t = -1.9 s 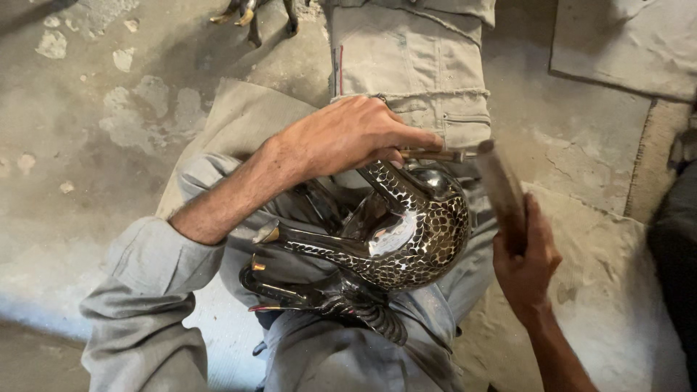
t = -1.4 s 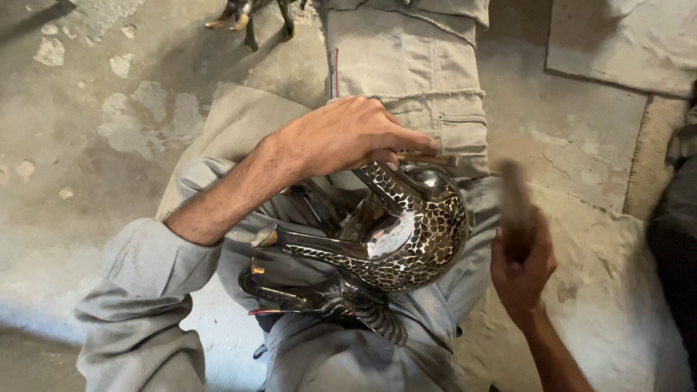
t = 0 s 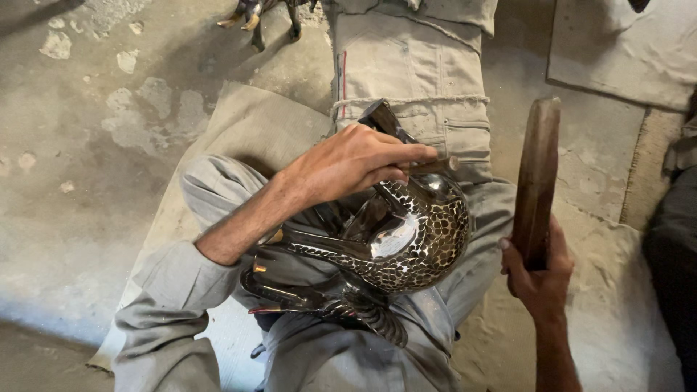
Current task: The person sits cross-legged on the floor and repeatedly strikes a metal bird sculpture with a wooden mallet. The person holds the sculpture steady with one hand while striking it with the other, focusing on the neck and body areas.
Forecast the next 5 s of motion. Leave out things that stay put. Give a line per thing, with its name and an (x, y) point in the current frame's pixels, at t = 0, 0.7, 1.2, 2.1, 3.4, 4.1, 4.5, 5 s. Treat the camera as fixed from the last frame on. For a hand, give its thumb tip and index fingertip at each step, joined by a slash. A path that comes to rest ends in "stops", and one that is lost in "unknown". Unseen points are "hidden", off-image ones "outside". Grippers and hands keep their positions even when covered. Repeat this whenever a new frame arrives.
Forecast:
wooden mallet stick: (537, 185) (506, 195) (529, 203) (532, 199) (507, 195) (597, 191) (507, 190) (561, 203)
right hand: (506, 242)/(533, 212) (539, 229)/(558, 196) (535, 229)/(573, 196) (529, 227)/(558, 204) (536, 218)/(553, 196) (536, 214)/(565, 189) (536, 218)/(554, 190) (528, 214)/(559, 195)

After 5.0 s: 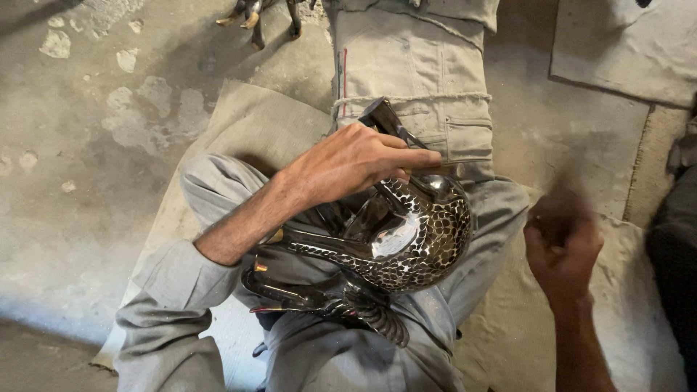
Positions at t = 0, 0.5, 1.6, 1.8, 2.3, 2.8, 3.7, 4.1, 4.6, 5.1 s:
wooden mallet stick: (564, 201) (555, 206) (508, 186) (530, 196) (591, 195) (569, 200) (566, 186) (538, 174) (511, 162) (503, 176)
left hand: (397, 175)/(439, 155) (386, 175)/(434, 155) (388, 172)/(438, 152) (404, 176)/(440, 149) (403, 177)/(437, 148) (401, 176)/(436, 153) (414, 186)/(440, 150) stops
right hand: (531, 212)/(562, 193) (528, 211)/(562, 190) (537, 211)/(551, 186) (530, 215)/(552, 194) (536, 215)/(565, 194) (528, 218)/(555, 197) (507, 234)/(520, 227) (529, 202)/(550, 191) (536, 200)/(558, 181) (527, 205)/(549, 189)

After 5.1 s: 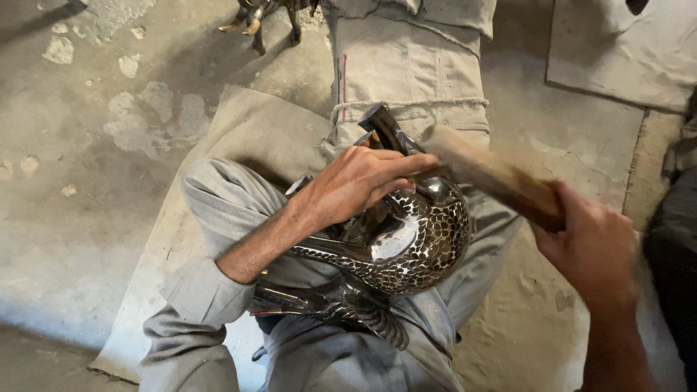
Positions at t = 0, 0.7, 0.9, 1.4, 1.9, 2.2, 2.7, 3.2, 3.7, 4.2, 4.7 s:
wooden mallet stick: (501, 180) (573, 186) (515, 173) (522, 174) (523, 177) (561, 184) (523, 174) (497, 178) (538, 154) (554, 143) (563, 145)
right hand: (525, 208)/(546, 193) (525, 199)/(550, 189) (532, 208)/(553, 191) (528, 209)/(548, 193) (525, 212)/(546, 199) (524, 212)/(544, 206) (528, 209)/(549, 194) (517, 217)/(533, 196) (501, 228)/(526, 210) (510, 214)/(541, 193) (525, 208)/(558, 181)

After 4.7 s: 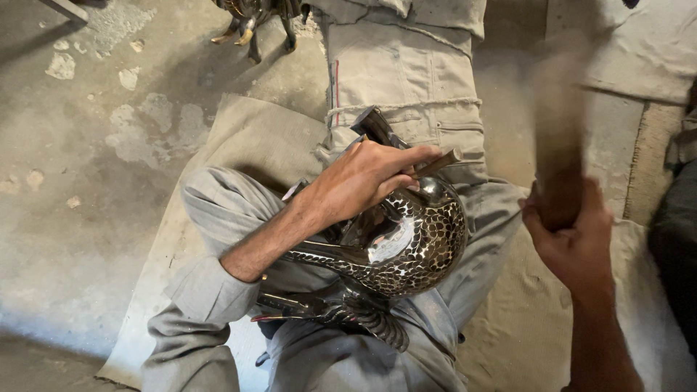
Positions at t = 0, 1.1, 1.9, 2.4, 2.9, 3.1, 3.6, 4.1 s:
wooden mallet stick: (560, 142) (592, 125) (586, 132) (593, 127) (536, 150) (511, 170) (527, 177) (545, 156)
right hand: (525, 206)/(556, 177) (517, 199)/(541, 173) (519, 203)/(540, 181) (516, 203)/(539, 180) (521, 201)/(551, 182) (521, 201)/(551, 175) (512, 204)/(534, 183) (507, 203)/(529, 177)

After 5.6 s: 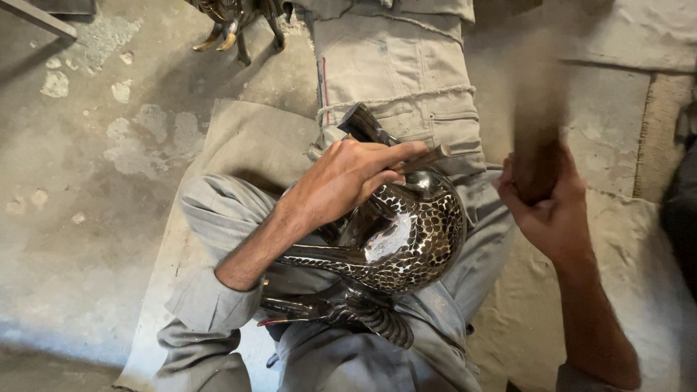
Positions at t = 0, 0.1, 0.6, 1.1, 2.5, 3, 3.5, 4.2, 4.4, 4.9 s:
wooden mallet stick: (538, 125) (464, 143) (511, 144) (520, 172) (561, 201) (580, 195) (549, 187) (571, 191) (526, 193) (518, 199)
small metal chisel: (423, 159) (419, 161) (444, 174) (455, 188) (457, 187) stops
left hand: (402, 181)/(423, 141) (402, 181)/(422, 141) (423, 189)/(449, 149) (435, 211)/(463, 174) (435, 210)/(463, 172) stops
right hand: (502, 183)/(524, 153) (503, 188)/(519, 156) (502, 204)/(529, 172) (502, 226)/(535, 200) (536, 225)/(552, 212) (542, 222)/(566, 211) (548, 222)/(569, 209) (536, 219)/(557, 204) (535, 221)/(553, 211) (542, 233)/(554, 208)

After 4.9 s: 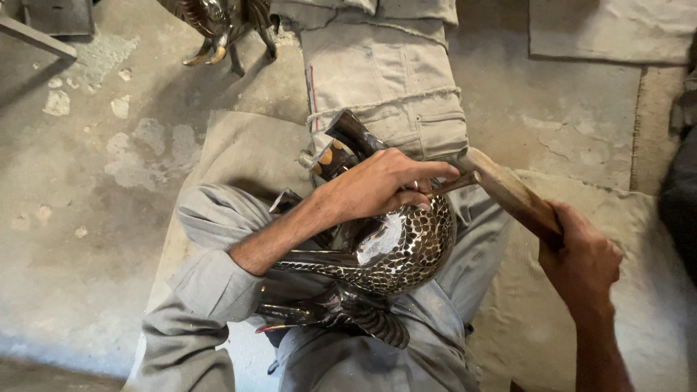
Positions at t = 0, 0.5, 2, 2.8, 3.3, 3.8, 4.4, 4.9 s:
wooden mallet stick: (514, 197) (513, 187) (540, 184) (566, 186) (530, 191) (566, 186) (580, 196) (533, 190)
right hand: (540, 229)/(551, 204) (536, 222)/(560, 195) (522, 234)/(559, 199) (528, 217)/(551, 204) (541, 226)/(560, 209) (535, 213)/(556, 203) (522, 225)/(543, 215) (531, 220)/(551, 206)

